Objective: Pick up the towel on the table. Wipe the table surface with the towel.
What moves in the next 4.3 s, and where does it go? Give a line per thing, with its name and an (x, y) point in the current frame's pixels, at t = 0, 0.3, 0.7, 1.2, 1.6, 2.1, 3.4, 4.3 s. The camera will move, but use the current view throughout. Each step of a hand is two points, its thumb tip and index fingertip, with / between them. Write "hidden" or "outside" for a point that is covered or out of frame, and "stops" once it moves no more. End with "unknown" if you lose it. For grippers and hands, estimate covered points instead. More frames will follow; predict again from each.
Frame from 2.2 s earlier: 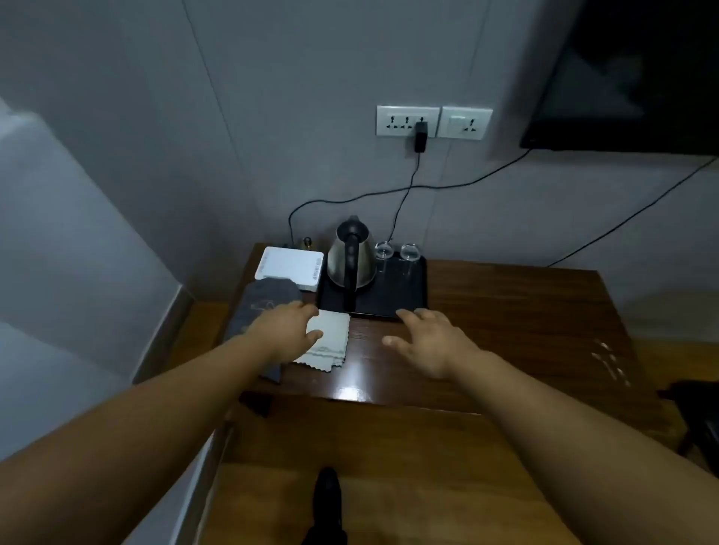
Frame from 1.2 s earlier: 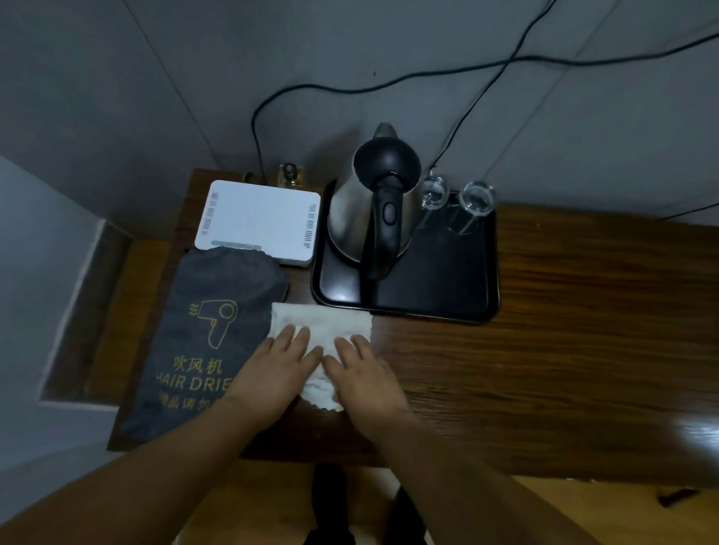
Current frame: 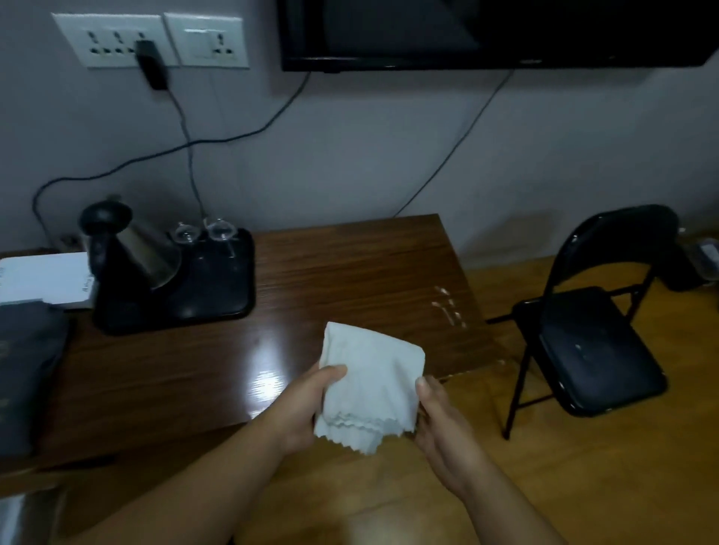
white towel with scalloped edges: (370, 384) (477, 388) (503, 346) (512, 303) (476, 325) (458, 315) (453, 301) (456, 319)
left hand: (347, 371)/(354, 361) (453, 369)/(452, 364) (484, 339)/(473, 326) (437, 325)/(418, 314) (423, 337)/(400, 315) stops
right hand: (415, 380)/(412, 372) (504, 375)/(479, 371) (516, 333)/(496, 333) (517, 299)/(511, 292) (487, 344)/(467, 312) (462, 341)/(441, 314) (461, 310)/(445, 307) (458, 344)/(436, 320)

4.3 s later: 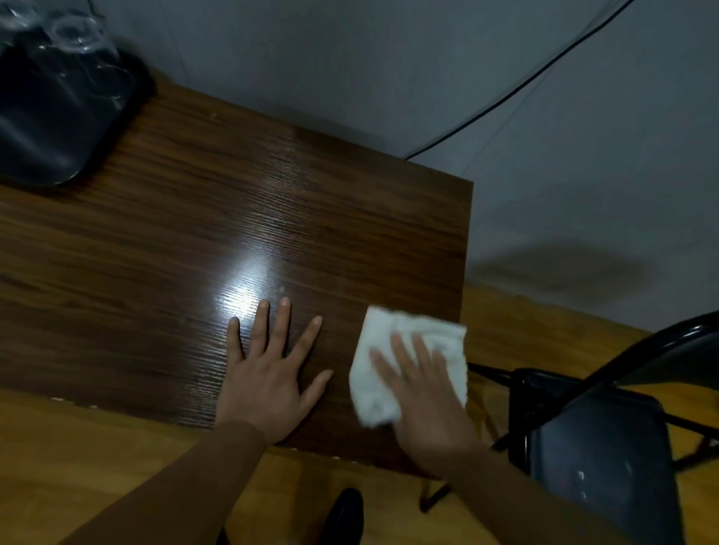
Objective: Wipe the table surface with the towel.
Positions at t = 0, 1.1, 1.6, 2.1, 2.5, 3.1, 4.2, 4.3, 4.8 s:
white towel with scalloped edges: (407, 364) (391, 399) (384, 328) (422, 293) (419, 375) (409, 365) (425, 303) (427, 277) (432, 213)
right hand: (385, 408)/(371, 351) (369, 451)/(353, 384) (366, 362)/(354, 308) (403, 319)/(396, 273) (426, 410)/(392, 363) (428, 340)/(424, 318) (383, 281)/(416, 255) (386, 253)/(419, 230) (390, 200)/(419, 177)

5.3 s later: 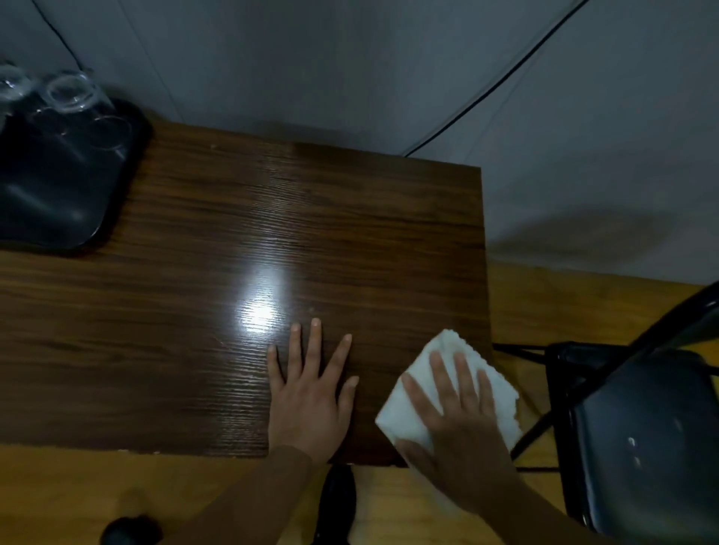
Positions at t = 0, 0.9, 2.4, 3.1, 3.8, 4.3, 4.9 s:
white towel with scalloped edges: (449, 405) (366, 409) (357, 180) (332, 168) (253, 158) (243, 265) (214, 353)
left hand: (352, 376)/(343, 338) (139, 340)/(163, 303) (150, 285)/(165, 255) (153, 288)/(163, 252) (144, 287)/(154, 256) (100, 290)/(109, 277) (13, 312)/(54, 301)
right hand: (398, 440)/(410, 376) (319, 366)/(379, 348) (309, 158)/(351, 144) (282, 148)/(324, 133) (202, 153)/(233, 123) (198, 290)/(213, 242) (159, 377)/(188, 319)

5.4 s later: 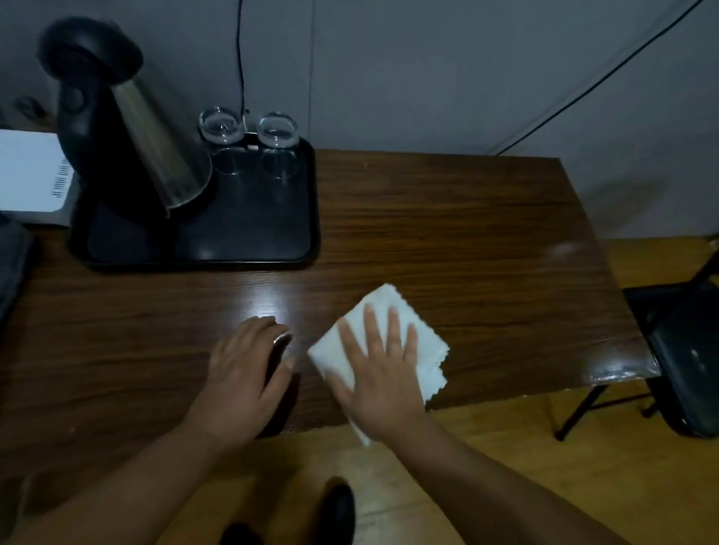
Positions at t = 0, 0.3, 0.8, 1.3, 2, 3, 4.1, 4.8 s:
white towel with scalloped edges: (379, 357) (508, 340) (332, 370) (289, 325) (101, 326) (122, 411) (446, 305) (359, 170)
left hand: (288, 357)/(288, 333) (282, 361)/(281, 333) (231, 357)/(232, 328) (60, 387)/(96, 345) outside outside (319, 327)/(298, 284) (330, 346)/(301, 287)
right hand: (328, 373)/(344, 324) (464, 330)/(489, 298) (284, 408)/(290, 349) (232, 304)/(281, 275) (4, 362)/(27, 300) (41, 440)/(58, 379) (401, 300)/(418, 264) (321, 164)/(330, 143)

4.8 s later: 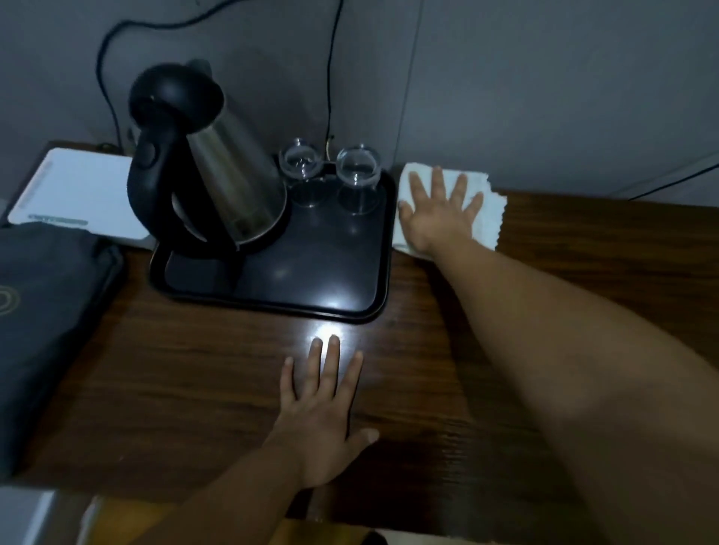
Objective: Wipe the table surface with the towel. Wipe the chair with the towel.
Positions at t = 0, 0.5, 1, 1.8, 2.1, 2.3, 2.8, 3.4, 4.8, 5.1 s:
white towel with scalloped edges: (447, 210) (455, 388) (481, 247) (634, 273) (518, 271) (584, 222) outside (588, 484) outside outside
left hand: (378, 428)/(357, 350) (380, 432)/(358, 350) (385, 411)/(355, 346) (569, 428)/(538, 379) (565, 430)/(536, 382) (566, 429)/(537, 380) (568, 429)/(539, 380) (576, 418)/(540, 375) outside outside
right hand: (403, 201)/(417, 176) (401, 382)/(417, 334) (436, 248)/(448, 213) (589, 266)/(602, 231) (476, 282)/(473, 239) (538, 229)/(543, 193) outside (523, 544)/(525, 482) outside outside

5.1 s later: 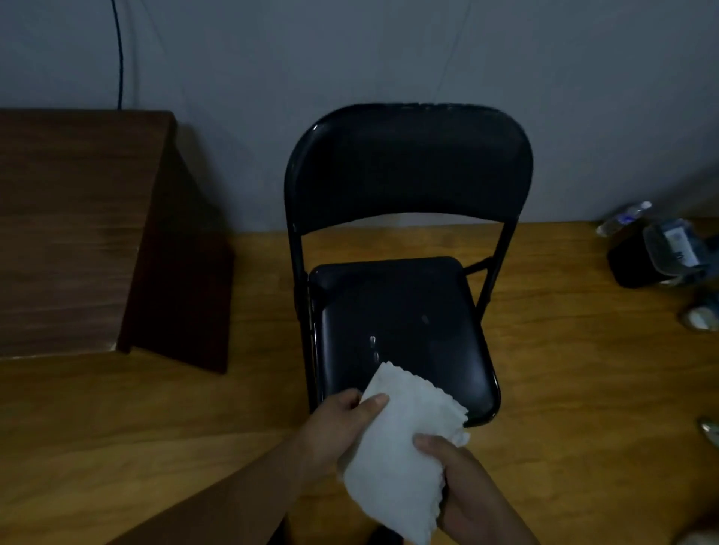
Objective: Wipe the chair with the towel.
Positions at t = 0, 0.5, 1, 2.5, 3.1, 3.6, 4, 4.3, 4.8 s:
white towel with scalloped edges: (401, 449) (423, 357) (393, 371) (394, 382) (381, 350) (386, 382) (389, 390) (389, 390) (393, 395)
left hand: (389, 394)/(385, 408) (373, 399)/(356, 354) (365, 412)/(344, 356) (356, 410)/(343, 359) (365, 415)/(347, 363) (360, 408)/(345, 357) (374, 379)/(369, 372) (393, 392)/(386, 381) (318, 376)/(329, 382)
right hand: (404, 446)/(392, 431) (429, 373)/(428, 385) (385, 387)/(370, 355) (391, 419)/(367, 379) (368, 365)/(355, 335) (387, 390)/(380, 392) (407, 372)/(428, 351) (374, 465)/(390, 390) (376, 456)/(374, 394)

